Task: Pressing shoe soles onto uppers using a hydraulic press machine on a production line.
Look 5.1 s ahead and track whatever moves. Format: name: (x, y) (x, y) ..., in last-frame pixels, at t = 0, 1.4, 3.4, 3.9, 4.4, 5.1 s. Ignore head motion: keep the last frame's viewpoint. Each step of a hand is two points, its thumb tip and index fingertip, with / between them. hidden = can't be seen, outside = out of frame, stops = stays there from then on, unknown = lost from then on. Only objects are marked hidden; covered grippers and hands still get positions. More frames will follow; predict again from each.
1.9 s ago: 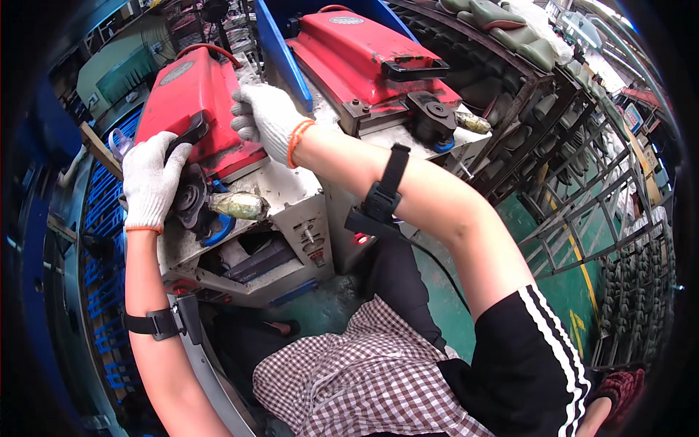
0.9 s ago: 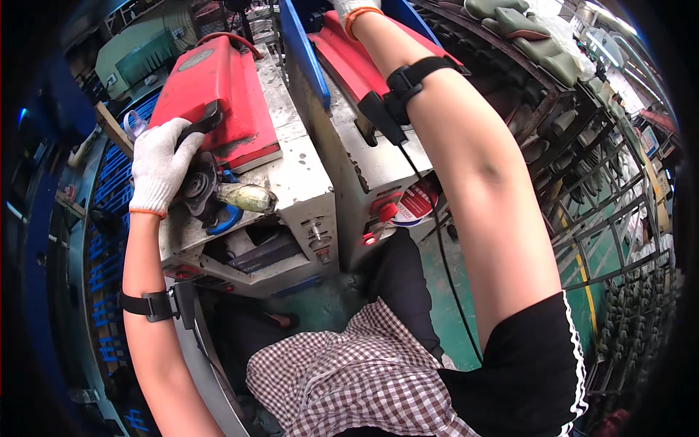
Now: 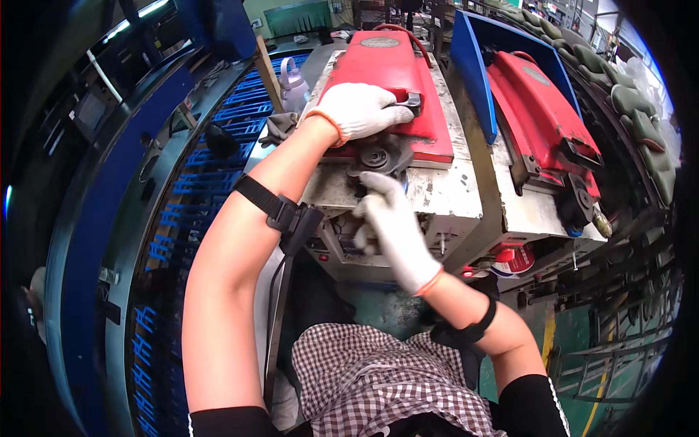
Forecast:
red press lid with black handle: (384, 90) (384, 90) (384, 90) (384, 90) (384, 90) (389, 17)
tape-wrapped locking lever: (369, 208) (332, 189) stops
black leather shoe: hidden hidden (184, 276) (265, 166) (380, 101) (371, 80)
left hand: (408, 114)/(386, 117) (318, 74)/(301, 49) (173, 285)/(181, 264) (236, 189)/(243, 164) (316, 31)/outside outside
right hand: (370, 197)/(365, 181) (378, 81)/(384, 78) (432, 207)/(431, 182) (300, 164)/(307, 129) (375, 75)/(388, 68) (377, 121)/(384, 101)

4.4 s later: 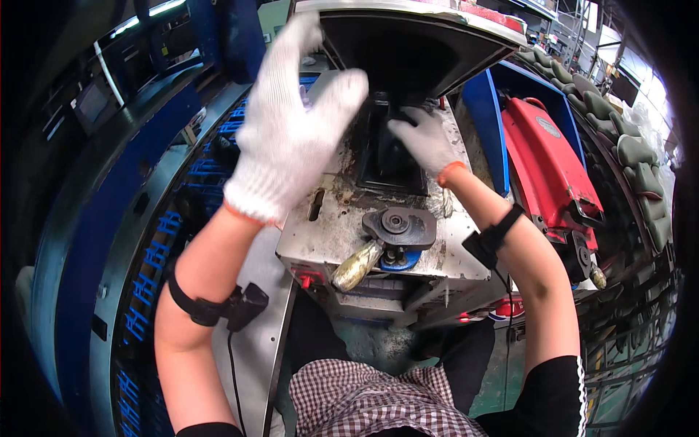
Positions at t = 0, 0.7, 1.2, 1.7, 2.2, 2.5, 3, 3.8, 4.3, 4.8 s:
red press lid with black handle: (415, 46) (412, 54) (398, 131) (379, 137) stops
red press lid with black handle: (548, 164) (548, 164) (548, 164) (548, 164) (548, 164) (548, 168) (564, 106) (562, 93) (545, 93) (545, 93)
tape-wrapped locking lever: (357, 265) (357, 265) (348, 269) (440, 260) stops
tape-wrapped locking lever: (597, 277) (597, 277) (597, 277) (597, 277) (591, 280) (566, 278) (571, 281) (571, 290) stops
black leather shoe: (393, 147) (394, 133) hidden hidden hidden hidden hidden hidden hidden hidden
black leather shoe: hidden hidden hidden hidden hidden hidden (585, 208) (542, 180) (580, 185) (239, 258)
left hand: (355, 82)/(311, 20) outside (416, 180)/(393, 179) (409, 171)/(390, 169) (533, 223)/(545, 196) (525, 235)/(546, 216) (551, 101)/(587, 84) (577, 52)/(589, 41) (581, 158)/(560, 157) (220, 282)/(230, 261)
right hand: (392, 121)/(404, 113) (398, 181)/(403, 155) (361, 269)/(323, 253) (491, 273)/(466, 256) (586, 267)/(592, 256) (540, 289)/(564, 265) (545, 293)/(567, 264) (540, 180)/(547, 169) (602, 195)/(577, 182) (408, 250)/(400, 193)

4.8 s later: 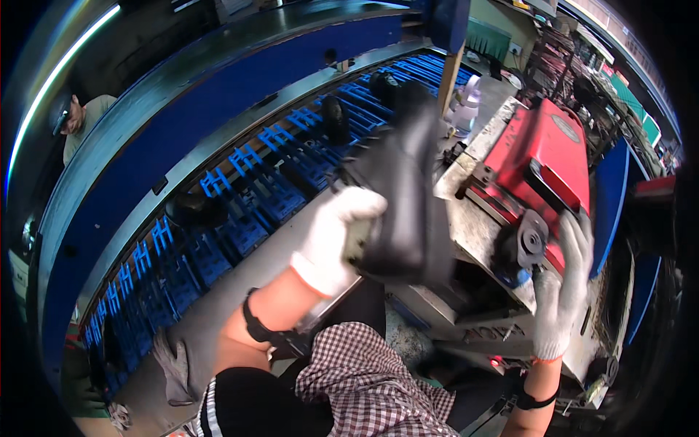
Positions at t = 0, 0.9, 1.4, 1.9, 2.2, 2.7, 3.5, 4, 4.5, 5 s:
red press lid with black handle: (655, 213) (655, 213) (655, 213) (655, 213) (655, 213) (655, 213) (674, 206) (665, 251) (628, 282) (632, 274)
tape-wrapped locking lever: (591, 390) (591, 390) (591, 390) (591, 390) (591, 390) (591, 390) (591, 390) (591, 390) (588, 386) (607, 384)
black leather shoe: (402, 191) (291, 132) hidden hidden hidden hidden hidden hidden hidden hidden
black leather shoe: (197, 210) (197, 210) (195, 217) (393, 218) (596, 314) (624, 295) (629, 303) (641, 331) hidden hidden
left hand: (372, 202)/(389, 188) (249, 150)/(218, 144) (202, 223)/(188, 206) (281, 218)/(328, 189) (578, 329)/(582, 295) unknown
right hand: (551, 271)/(564, 223) (566, 279)/(575, 260) (540, 269)/(552, 246) (523, 334)/(557, 285) (570, 374)/(600, 322) (633, 290)/(642, 279) (624, 312)/(634, 291) (616, 379)/(622, 369) (581, 378)/(593, 373) (622, 380)/(632, 373)

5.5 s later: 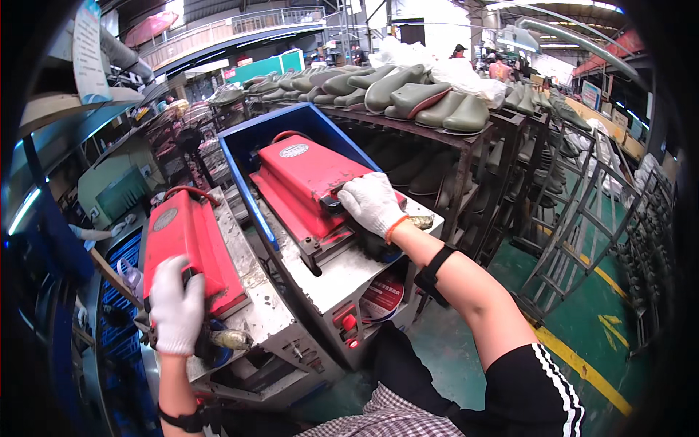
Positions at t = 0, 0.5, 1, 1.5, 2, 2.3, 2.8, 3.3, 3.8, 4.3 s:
left hand: (195, 279)/(185, 260) (203, 278)/(188, 288) (202, 276)/(185, 286) (200, 275)/(184, 286) (199, 278)/(183, 289) (204, 275)/(188, 286) (206, 276)/(191, 286) (204, 284)/(195, 286) (211, 285)/(200, 284) (211, 286)/(201, 285)
right hand: (342, 196)/(348, 198) (342, 195)/(346, 199) (341, 195)/(343, 198) (340, 195)/(341, 198) (340, 195)/(341, 198) (344, 191)/(350, 195) (346, 190)/(351, 194) (227, 320)/(218, 300) (231, 327)/(222, 325) (230, 326)/(221, 324)

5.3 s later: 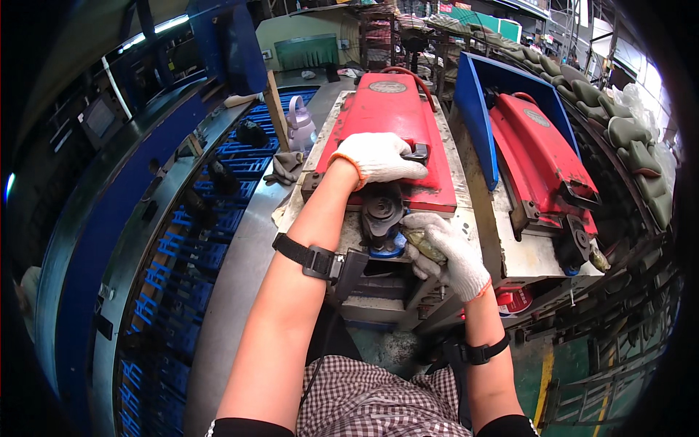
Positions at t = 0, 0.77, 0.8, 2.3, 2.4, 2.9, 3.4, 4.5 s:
right hand: (429, 224)/(407, 220) (431, 224)/(407, 220) (431, 224)/(406, 220) (433, 222)/(408, 220) (434, 222)/(408, 220) (431, 225)/(408, 219) (429, 228)/(407, 222) (429, 235)/(397, 230)

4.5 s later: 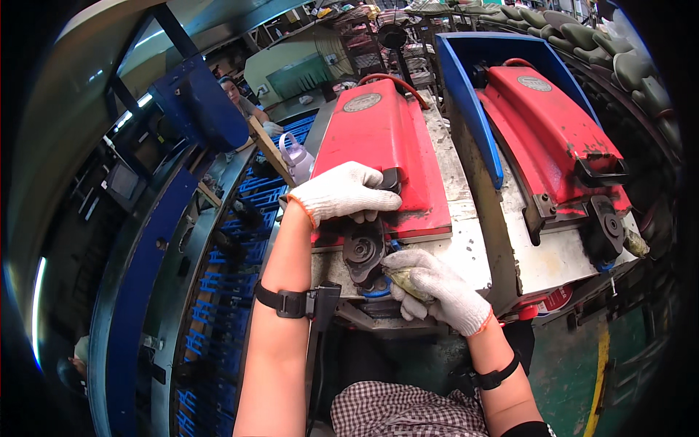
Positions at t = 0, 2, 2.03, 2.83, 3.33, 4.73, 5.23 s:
red press lid with black handle: (377, 151) (377, 151) (377, 151) (377, 151) (376, 153) (295, 69) (295, 69)
tape-wrapped locking lever: (411, 283) (412, 284) (412, 283) (411, 283) (333, 295) (329, 299) (329, 299)
black leather shoe: hidden hidden hidden hidden hidden (270, 236) (219, 273)
left hand: (395, 203)/(381, 208) (397, 202)/(385, 208) (397, 202)/(385, 208) (396, 201)/(385, 207) (391, 202)/(384, 201) (251, 241)/(269, 220) (227, 274)/(227, 274)
right hand: (413, 272)/(388, 265) (417, 271)/(391, 263) (417, 271)/(391, 263) (416, 272)/(393, 264) (320, 325)/(325, 281) (282, 245)/(282, 214) (324, 209)/(328, 150)

